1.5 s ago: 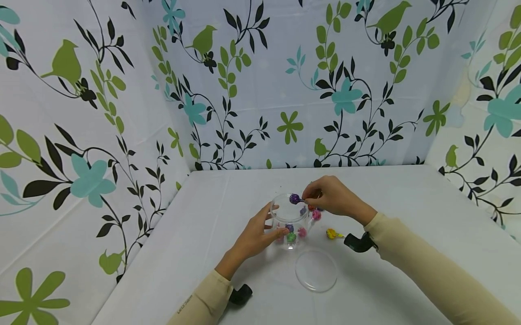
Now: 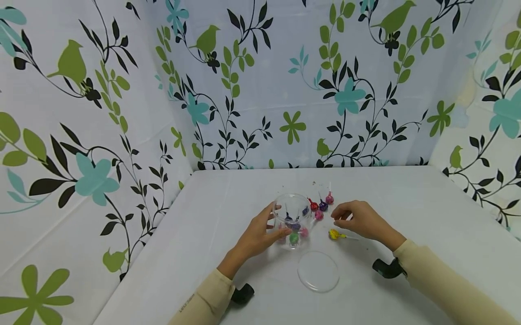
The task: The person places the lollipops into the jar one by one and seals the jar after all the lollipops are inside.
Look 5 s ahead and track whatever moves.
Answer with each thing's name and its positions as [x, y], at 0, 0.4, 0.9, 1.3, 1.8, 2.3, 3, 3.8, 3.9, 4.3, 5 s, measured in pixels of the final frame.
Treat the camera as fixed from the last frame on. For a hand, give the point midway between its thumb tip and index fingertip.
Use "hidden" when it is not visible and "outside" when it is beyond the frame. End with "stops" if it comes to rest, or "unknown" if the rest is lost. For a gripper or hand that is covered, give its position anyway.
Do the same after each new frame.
yellow lollipop: [334, 235] [334, 235] [334, 233] [334, 234] [334, 231] [334, 223] [335, 217] [332, 206] [330, 206] [324, 204] [307, 200]
right hand: [328, 220] [333, 228] [333, 234] [334, 235] [334, 231] [335, 223] [336, 217] [333, 208] [331, 207] [325, 204] [308, 201]

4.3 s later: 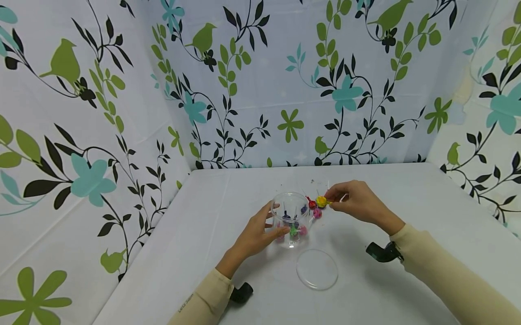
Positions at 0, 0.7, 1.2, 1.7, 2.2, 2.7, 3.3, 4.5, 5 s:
yellow lollipop: [322, 202] [305, 198] [294, 200] [289, 201] [286, 226] stops
right hand: [323, 202] [306, 200] [296, 201] [291, 202] [295, 196] [313, 195] [322, 197] [316, 203] [318, 203]

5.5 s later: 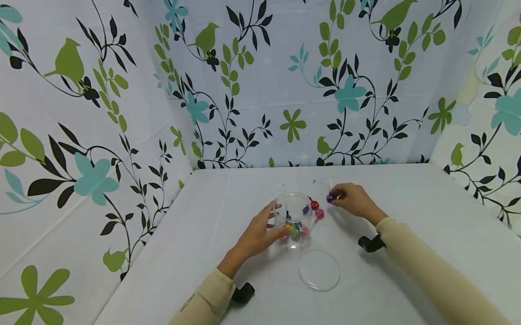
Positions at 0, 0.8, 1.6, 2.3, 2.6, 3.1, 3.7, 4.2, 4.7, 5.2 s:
purple lollipop: [330, 199] [325, 193] [311, 195] [297, 202] [290, 238] stops
right hand: [326, 198] [320, 193] [306, 194] [293, 203] [290, 207] [308, 196] [328, 194] stops

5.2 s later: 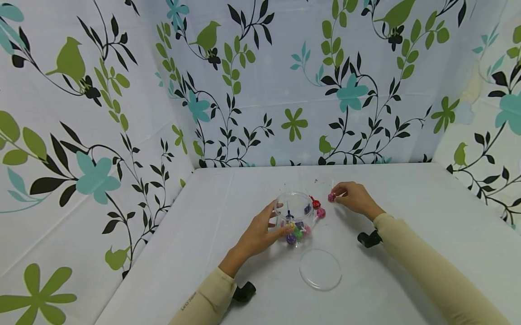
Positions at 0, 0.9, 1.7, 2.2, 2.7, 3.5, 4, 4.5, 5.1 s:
pink lollipop: [331, 198] [332, 199] [334, 193] [330, 190] [326, 188] [314, 190] [307, 191] [288, 221] hidden
right hand: [328, 196] [325, 199] [328, 194] [324, 191] [320, 189] [308, 190] [301, 192] [298, 194] [314, 197]

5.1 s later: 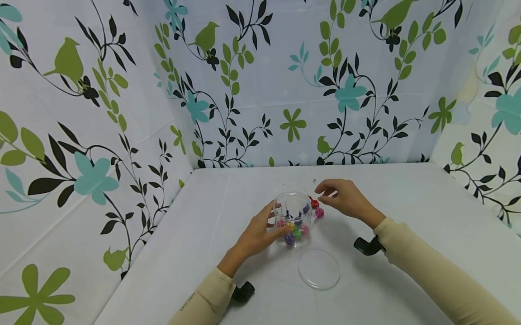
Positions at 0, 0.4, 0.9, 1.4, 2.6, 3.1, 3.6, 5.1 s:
pink lollipop: [320, 212] [320, 212] [320, 212] [319, 213] [322, 212] [324, 207] [325, 196] [305, 199]
right hand: [313, 197] [317, 201] [314, 206] [313, 210] [318, 212] [320, 208] [320, 197] [299, 201]

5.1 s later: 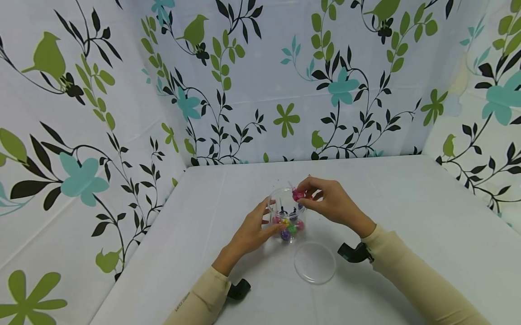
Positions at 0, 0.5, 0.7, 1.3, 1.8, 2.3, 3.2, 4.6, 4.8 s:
red lollipop: [309, 199] [309, 199] [309, 199] [309, 199] [309, 199] [310, 199] [309, 199] [301, 184] [298, 188]
right hand: [293, 198] [292, 200] [292, 200] [306, 188] [308, 191] [305, 197] [303, 200] [296, 186] [293, 189]

